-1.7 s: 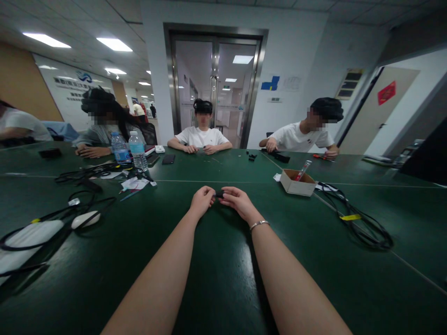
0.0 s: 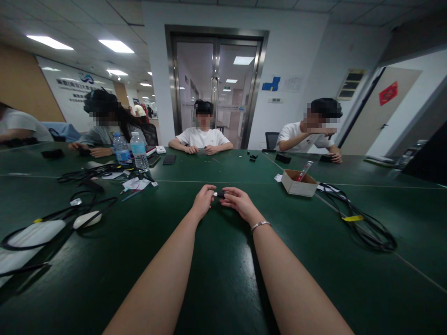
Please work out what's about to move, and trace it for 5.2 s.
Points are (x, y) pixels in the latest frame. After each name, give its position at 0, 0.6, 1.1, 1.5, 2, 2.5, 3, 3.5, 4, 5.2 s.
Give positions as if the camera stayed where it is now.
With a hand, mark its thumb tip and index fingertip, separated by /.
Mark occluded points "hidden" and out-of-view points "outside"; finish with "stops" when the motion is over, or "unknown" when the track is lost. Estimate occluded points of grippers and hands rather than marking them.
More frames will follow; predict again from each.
left hand: (212, 191)/(216, 189) (213, 191)/(218, 191) (213, 190)/(218, 191) (214, 195)/(219, 190) (215, 195)/(219, 191) (215, 195)/(218, 193) (217, 199)/(219, 193) (218, 197)/(224, 190) (220, 197)/(224, 192) (219, 193)/(218, 193)

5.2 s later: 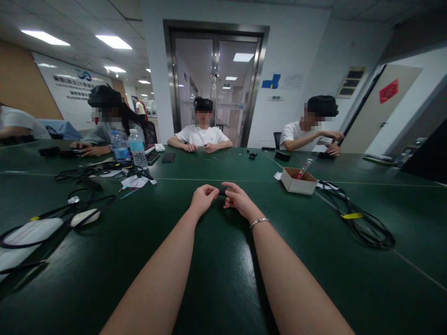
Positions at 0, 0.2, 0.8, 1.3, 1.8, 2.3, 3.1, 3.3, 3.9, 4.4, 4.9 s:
right hand: (224, 192)/(223, 185) (223, 191)/(222, 188) (225, 190)/(226, 185) (225, 192)/(227, 186) (224, 190)/(224, 188) (223, 195)/(224, 187) (224, 195)/(222, 190) (224, 195)/(222, 191) (223, 197)/(221, 190) (221, 200)/(220, 192) (220, 204)/(219, 196)

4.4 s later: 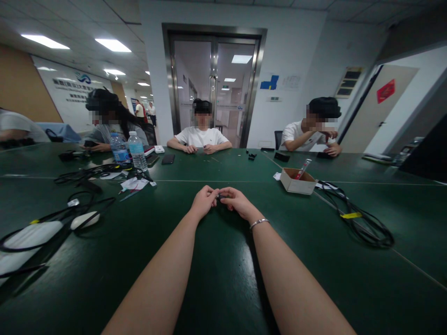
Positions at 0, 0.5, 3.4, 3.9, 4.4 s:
small black electronic device: (220, 198) (219, 201) (205, 200) (205, 200) (209, 198)
left hand: (219, 190)/(216, 195) (223, 192)/(215, 197) (210, 198)/(209, 199) stops

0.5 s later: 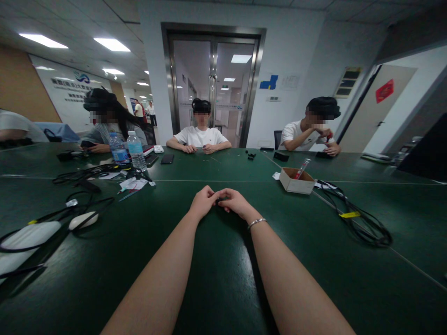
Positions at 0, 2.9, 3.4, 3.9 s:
small black electronic device: (218, 201) (204, 200) (204, 200) (209, 198)
left hand: (222, 192)/(214, 197) (209, 198)/(208, 199) stops

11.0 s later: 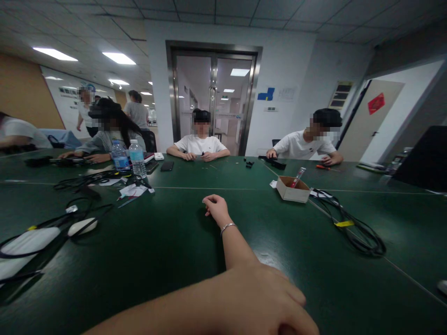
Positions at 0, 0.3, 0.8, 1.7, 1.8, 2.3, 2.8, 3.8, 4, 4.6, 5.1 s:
right hand: (203, 201)/(203, 202) (208, 200)/(206, 200) (208, 200)/(209, 197) (214, 195)/(217, 195) (214, 194)/(216, 195) (214, 196)/(216, 194) (213, 197)/(215, 195) (214, 193)/(215, 197) (212, 199)/(214, 195) (212, 201)/(214, 197) (213, 196)/(214, 198)

